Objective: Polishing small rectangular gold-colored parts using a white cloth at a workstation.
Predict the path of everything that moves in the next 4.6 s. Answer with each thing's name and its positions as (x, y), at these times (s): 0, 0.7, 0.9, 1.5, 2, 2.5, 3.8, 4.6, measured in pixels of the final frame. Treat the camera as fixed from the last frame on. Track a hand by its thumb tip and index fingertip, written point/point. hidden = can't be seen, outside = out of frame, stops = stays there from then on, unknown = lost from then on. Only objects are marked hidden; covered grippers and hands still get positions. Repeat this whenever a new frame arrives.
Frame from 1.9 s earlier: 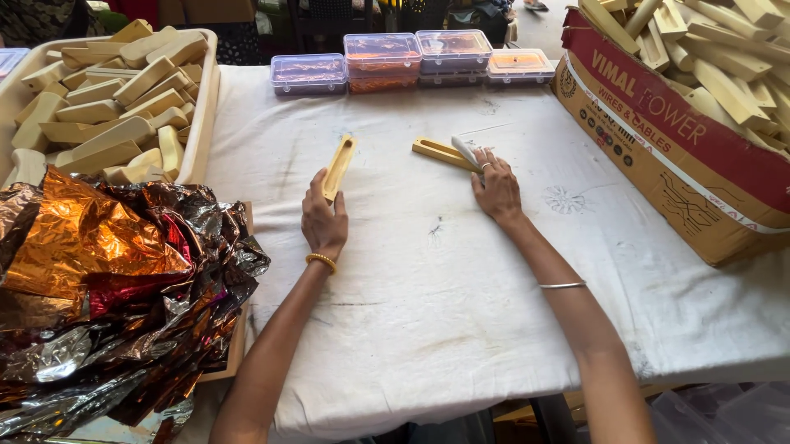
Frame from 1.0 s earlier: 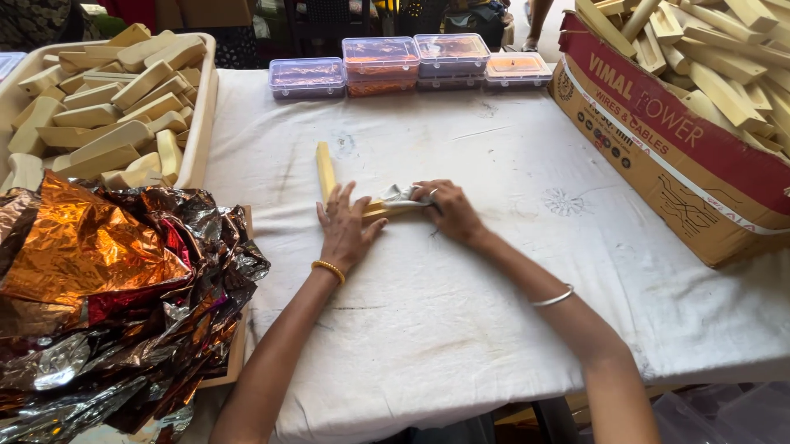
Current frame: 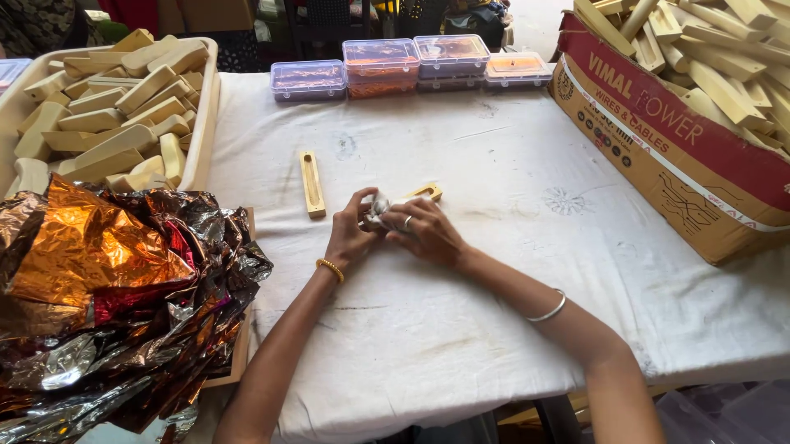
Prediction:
small white polishing cloth: (378, 210) (400, 196) (414, 185) (413, 185) (413, 187) (396, 196) (405, 192) (418, 184)
left hand: (390, 229)/(377, 188) (389, 227)/(373, 184) (389, 227)/(374, 185) (389, 228)/(384, 195) (390, 228)/(382, 197) stops
right hand: (389, 235)/(385, 217) (412, 202)/(415, 203) (425, 193)/(428, 188) (419, 197)/(423, 187) (427, 194)/(428, 191) (409, 209)/(408, 198) (417, 205)/(418, 198) (431, 191)/(433, 188)

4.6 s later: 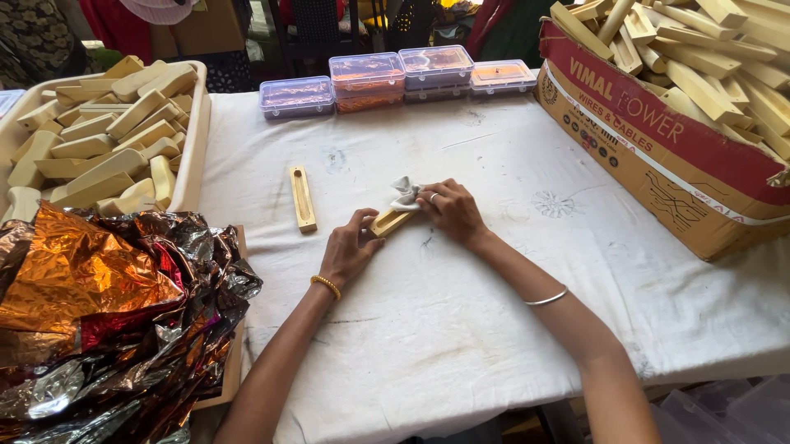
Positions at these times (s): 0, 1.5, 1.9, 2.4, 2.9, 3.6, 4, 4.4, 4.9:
grooved golden wooden block: (399, 217) (389, 219) (398, 214) (401, 207) (402, 210) (394, 211) (405, 200) stops
small white polishing cloth: (406, 195) (395, 201) (379, 214) (372, 211) (379, 210) (400, 195) (367, 213) (409, 184) (410, 185)
left hand: (382, 241)/(376, 212) (428, 436)/(482, 440) outside outside outside outside (456, 324)/(476, 296) (381, 237)/(366, 208) (380, 238)/(368, 207)
right hand: (419, 201)/(421, 198) (406, 206)/(408, 202) (389, 227)/(390, 216) (381, 236)/(382, 216) (389, 230)/(391, 211) (410, 207)/(409, 199) (378, 241)/(377, 216) (410, 209)/(414, 187) (423, 206)/(421, 188)

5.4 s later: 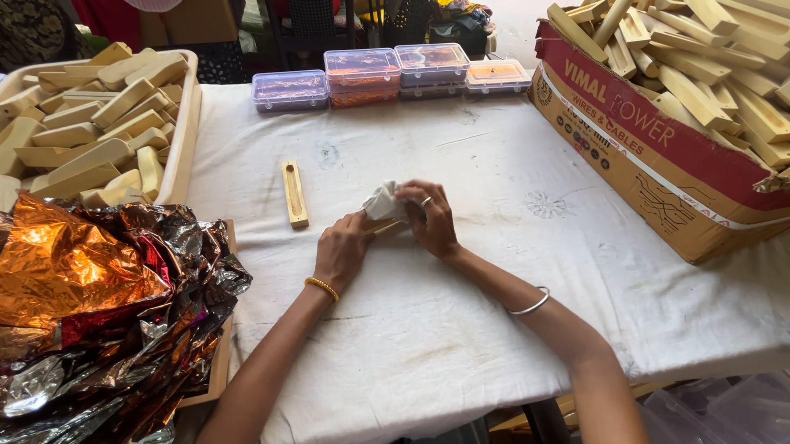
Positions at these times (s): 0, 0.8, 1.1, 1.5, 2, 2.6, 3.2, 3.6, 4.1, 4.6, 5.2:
grooved golden wooden block: (393, 223) (399, 211) (400, 209) (386, 217) (385, 216) (399, 208) stops
small white polishing cloth: (384, 202) (398, 190) (368, 208) (378, 201) (381, 202) (363, 220) (368, 217) stops
left hand: (375, 237)/(362, 212) (384, 234)/(373, 205) (378, 227)/(364, 195) (376, 232)/(366, 195) (370, 232)/(367, 199) (372, 236)/(361, 198) (376, 238)/(365, 197) (376, 238)/(364, 198) (374, 239)/(368, 204) (370, 239)/(370, 206) (366, 238)/(365, 210)
right hand: (404, 201)/(400, 194) (417, 202)/(411, 187) (383, 219)/(373, 197) (401, 212)/(387, 196) (398, 211)/(392, 188) (381, 232)/(365, 220) (385, 225)/(369, 207) (386, 224)/(369, 207) (387, 226)/(373, 211) stops

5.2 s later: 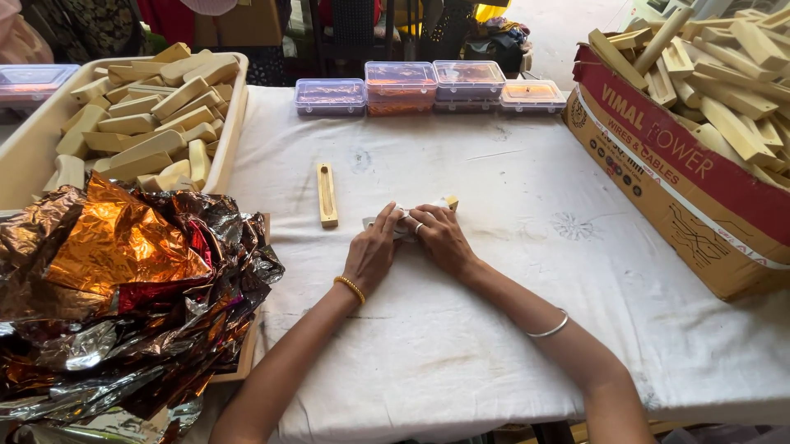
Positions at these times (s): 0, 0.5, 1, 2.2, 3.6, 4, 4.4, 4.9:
right hand: (415, 230)/(405, 216) (415, 231)/(405, 217) (417, 231)/(406, 216) (424, 220)/(416, 201) (414, 223)/(408, 203) stops

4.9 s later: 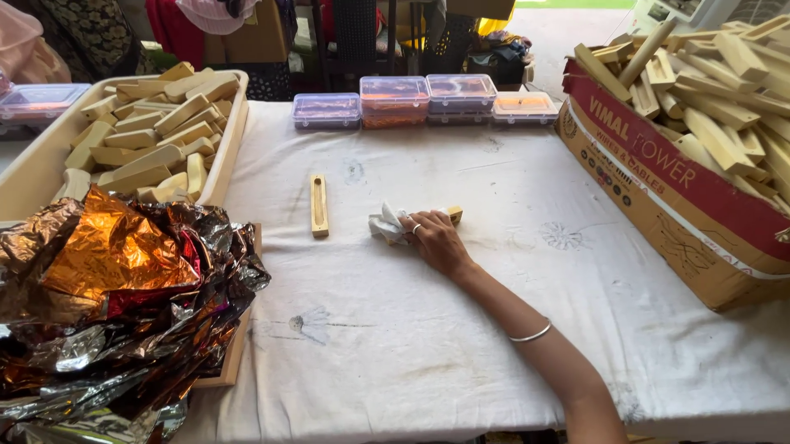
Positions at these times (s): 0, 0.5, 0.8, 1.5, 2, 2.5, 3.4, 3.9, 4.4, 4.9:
left hand: (331, 421)/(339, 408) (383, 279)/(388, 270) (412, 309)/(415, 276) (391, 250)/(384, 229) stops

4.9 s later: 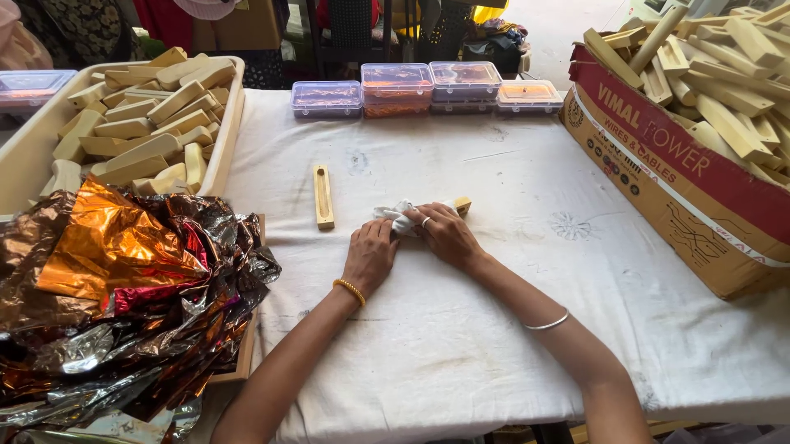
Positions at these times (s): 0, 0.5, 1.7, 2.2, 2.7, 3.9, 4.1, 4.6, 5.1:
grooved golden wooden block: (437, 216) (431, 220) (430, 218) (429, 219) (430, 220) (417, 228) (416, 229) (415, 229) (429, 220)
small white polishing cloth: (399, 217) (402, 215) (400, 220) (400, 220) (400, 221) (404, 220) (406, 215) (414, 211) (402, 220)
left hand: (396, 243)/(389, 220) (393, 236)/(387, 222) (395, 236)/(391, 218) (395, 237)/(390, 217) (395, 237)/(391, 217) (394, 230)/(384, 209) (390, 235)/(384, 205) (386, 231)/(381, 208) (398, 233)/(388, 210)
right hand: (413, 228)/(404, 210) (408, 233)/(409, 198) (416, 224)/(404, 206) (415, 225)/(404, 207) (414, 225)/(404, 207) (425, 220)/(416, 204) (428, 217)/(419, 203) (446, 211)/(435, 204) (418, 226)/(398, 208)

